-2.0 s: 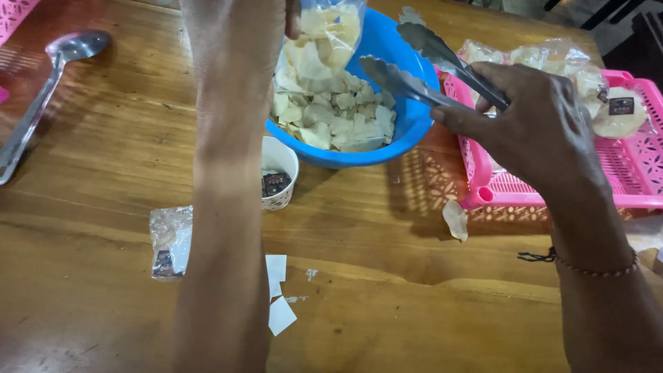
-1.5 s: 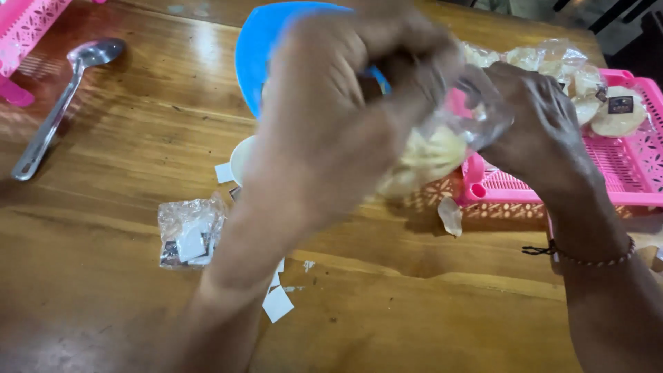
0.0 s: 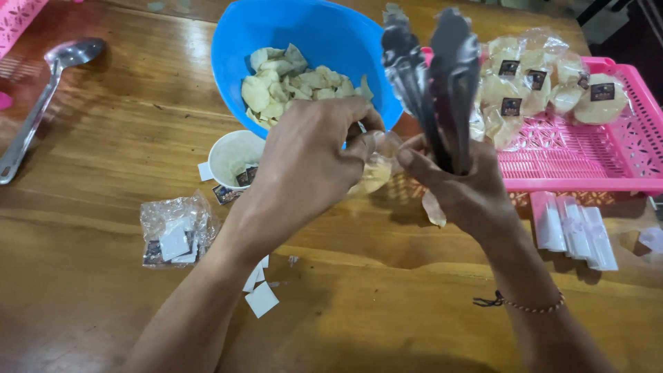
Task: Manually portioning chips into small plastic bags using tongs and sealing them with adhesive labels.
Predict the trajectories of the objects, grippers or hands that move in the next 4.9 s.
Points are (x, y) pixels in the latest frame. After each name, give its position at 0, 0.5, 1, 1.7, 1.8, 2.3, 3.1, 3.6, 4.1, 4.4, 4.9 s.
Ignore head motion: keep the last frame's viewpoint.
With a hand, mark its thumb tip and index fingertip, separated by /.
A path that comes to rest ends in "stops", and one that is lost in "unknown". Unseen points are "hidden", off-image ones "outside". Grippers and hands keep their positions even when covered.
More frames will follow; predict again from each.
metal tongs: (440, 109) (461, 104) (459, 102) (462, 101) (459, 101) (449, 104) (485, 103) (381, 59) (357, 73) (372, 72) (389, 72)
clear plastic bag of chips: (373, 168) (397, 189) (399, 192) (394, 188) (392, 189) (387, 194) (386, 180) (379, 177) (371, 173) (369, 169) (366, 169)
left hand: (362, 140)/(376, 139) (370, 153)/(367, 162) (368, 167)/(379, 159) (395, 212)/(372, 133) (396, 230)/(367, 144) (388, 236)/(382, 173) (381, 216)/(367, 170) (375, 213)/(361, 178) (371, 211)/(360, 174) (368, 206)/(359, 165) (368, 206)/(356, 171)
right hand: (405, 155)/(409, 166) (407, 151)/(413, 168) (409, 153)/(438, 177) (411, 156)/(425, 176) (410, 159)/(421, 176) (403, 167)/(413, 183) (486, 172)/(442, 146) (370, 75)/(404, 77) (355, 96)/(350, 57) (360, 93)/(368, 65) (375, 90)/(386, 73)

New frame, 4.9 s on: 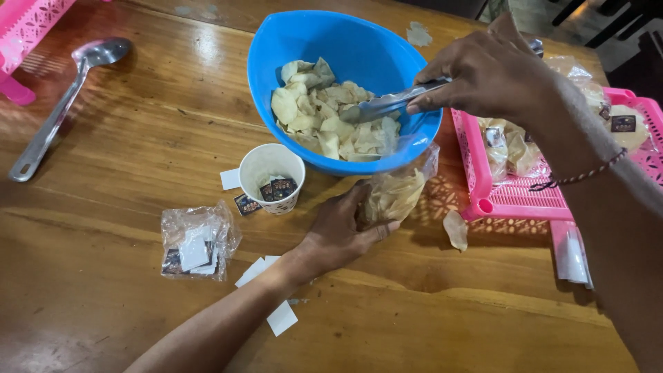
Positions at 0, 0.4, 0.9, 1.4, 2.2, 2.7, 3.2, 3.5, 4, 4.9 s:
metal tongs: (425, 92) (446, 88) (532, 92) (552, 134) (535, 162) (522, 168) (520, 168) (515, 171) (497, 96) (406, 81)
pale round chip: (350, 114) (344, 107) (403, 84) (410, 140) (404, 177) (397, 194) (389, 192) (385, 192) (391, 192) (392, 195)
right hand: (410, 110)/(420, 92) (436, 105)/(447, 83) (521, 110)/(528, 101) (544, 153)/(555, 118) (532, 182)/(527, 143) (530, 181)/(500, 165) (528, 183)/(508, 153) (516, 194)/(510, 149) (488, 125)/(501, 75) (386, 104)/(404, 83)

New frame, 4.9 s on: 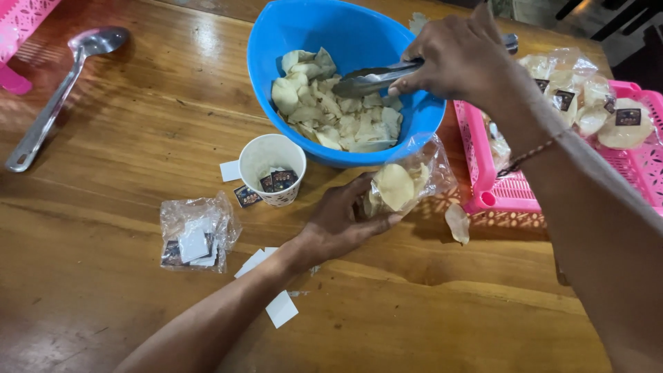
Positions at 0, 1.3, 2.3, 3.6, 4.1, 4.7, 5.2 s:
metal tongs: (409, 70) (432, 84) (451, 78) (533, 162) (518, 174) (548, 101) (367, 99)
small pale chip: hidden hidden (371, 74) (423, 172) hidden hidden hidden
right hand: (388, 94)/(406, 73) (415, 111)/(432, 67) (446, 101)/(459, 76) (534, 182)/(521, 159) (528, 192)/(509, 164) (550, 150)/(559, 116) (364, 132)/(384, 51)

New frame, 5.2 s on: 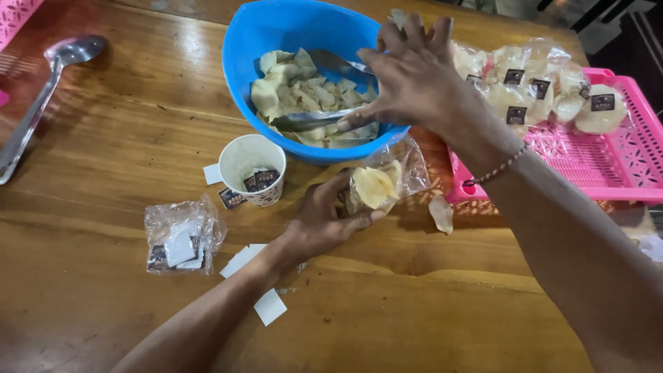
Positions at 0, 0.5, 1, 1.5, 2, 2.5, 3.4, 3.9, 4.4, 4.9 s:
metal tongs: (347, 95) (363, 102) stops
clear plastic bag of chips: (383, 181) (391, 186) (403, 191) (395, 193) (406, 207) (410, 220) (414, 216) (410, 219) (408, 225) (404, 226)
left hand: (384, 215)/(377, 176) (392, 214)/(386, 185) (404, 221)/(393, 210) (403, 215)/(398, 202) (402, 231)/(397, 218) (400, 236)/(405, 221) (407, 242)/(409, 207) (405, 242)/(411, 213) (405, 241)/(410, 212) (403, 243)/(409, 218)
right hand: (345, 128)/(362, 48) (406, 174)/(402, 152) (416, 174)/(406, 133) (437, 218)/(430, 172) (445, 206)/(451, 200) (399, 234)/(392, 211) (474, 176)/(458, 165) (457, 233)/(459, 219) (445, 236)/(449, 219) (425, 222)/(428, 214)

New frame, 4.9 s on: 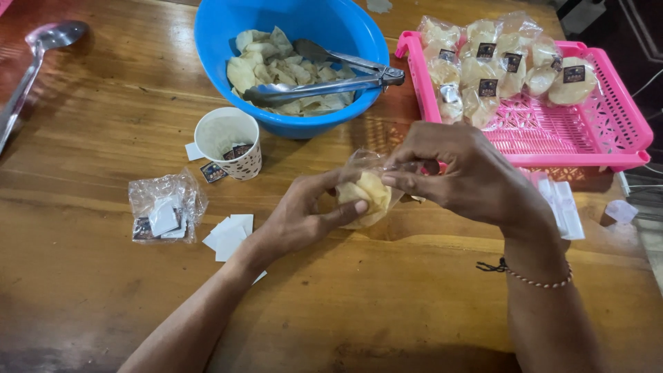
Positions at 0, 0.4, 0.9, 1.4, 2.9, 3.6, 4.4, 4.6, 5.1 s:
clear plastic bag of chips: (367, 190) (366, 191) (370, 193) (358, 197) (359, 169) (358, 171) (363, 184) (364, 186) (362, 190)
left hand: (366, 205)/(374, 184) (367, 201)/(376, 189) (364, 201)/(376, 187) (361, 200)/(377, 169) (359, 203)/(358, 178) (359, 204)/(360, 176) (368, 220)/(344, 125) (368, 226)/(356, 135) (362, 215)/(345, 170)
right hand: (386, 185)/(388, 176) (394, 182)/(417, 175) (407, 191)/(447, 178) (379, 192)/(368, 173) (447, 128)/(438, 102) (401, 137)/(388, 131) (375, 166)/(363, 151) (378, 171)/(366, 159) (373, 179)/(360, 175)

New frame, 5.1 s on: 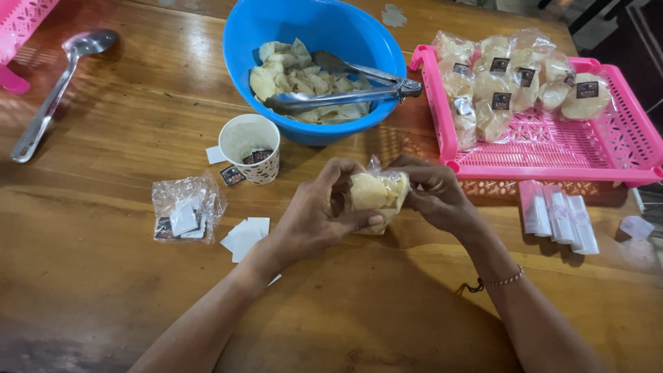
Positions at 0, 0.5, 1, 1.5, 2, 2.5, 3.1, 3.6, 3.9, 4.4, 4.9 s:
clear plastic bag of chips: (377, 197) (377, 203) (373, 211) (375, 215) (376, 217) (370, 236) (369, 237) (373, 236) (372, 238) (376, 232) (379, 229)
left hand: (376, 221)/(360, 177) (383, 221)/(366, 181) (385, 225)/(379, 166) (381, 224)/(380, 175) (378, 221)/(372, 179) (372, 216)/(360, 189) (373, 209)/(350, 181) (377, 290)/(384, 246) (388, 297)/(382, 244) (397, 297)/(385, 237) (302, 237)/(294, 251)
right hand: (388, 186)/(375, 182) (389, 214)/(380, 206) (380, 224)/(385, 221) (393, 228)/(394, 165) (394, 216)/(393, 194) (384, 210)/(380, 204) (387, 209)/(382, 205) (386, 211)/(386, 223) (386, 210)/(388, 227) (388, 216)/(383, 217) (396, 210)/(402, 188)

